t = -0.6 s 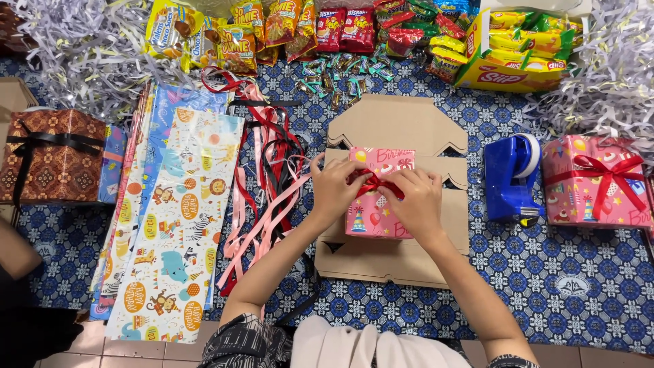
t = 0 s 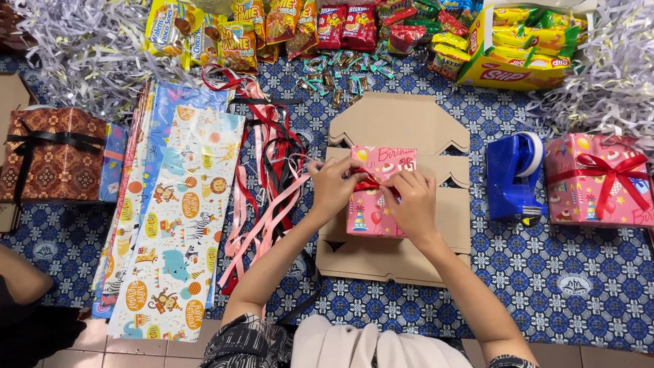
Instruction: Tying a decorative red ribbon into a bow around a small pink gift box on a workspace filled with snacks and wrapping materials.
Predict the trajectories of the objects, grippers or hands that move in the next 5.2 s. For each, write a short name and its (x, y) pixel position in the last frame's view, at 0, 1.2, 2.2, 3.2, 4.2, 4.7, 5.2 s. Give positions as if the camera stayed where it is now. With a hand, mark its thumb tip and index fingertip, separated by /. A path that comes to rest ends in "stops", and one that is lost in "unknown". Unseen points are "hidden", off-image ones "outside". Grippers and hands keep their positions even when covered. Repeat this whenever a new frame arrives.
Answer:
left hand: (366, 174)/(365, 168) (369, 200)/(378, 185) (372, 212)/(395, 175) (381, 179)/(389, 169) (386, 162)/(387, 157) (384, 162)/(389, 157) (378, 169)/(389, 141)
right hand: (383, 185)/(385, 187) (409, 192)/(412, 188) (390, 204)/(382, 203) (384, 201)/(389, 184) (390, 202)/(387, 195) (388, 206)/(387, 201) (389, 206)/(391, 196)

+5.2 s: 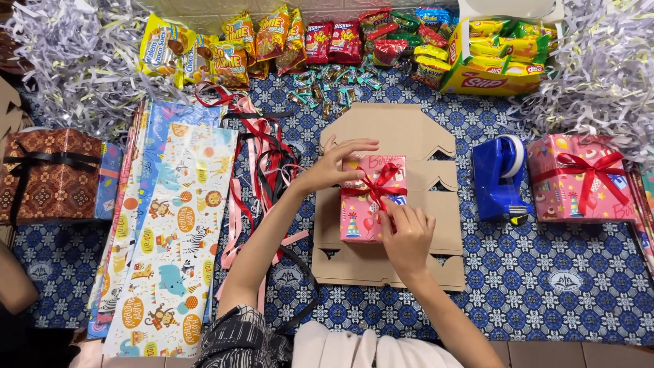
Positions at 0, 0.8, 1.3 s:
left hand: (368, 176)/(377, 148) (371, 206)/(378, 175) (381, 225)/(377, 169)
right hand: (380, 211)/(381, 201) (381, 201)/(383, 171) (370, 211)/(385, 170)

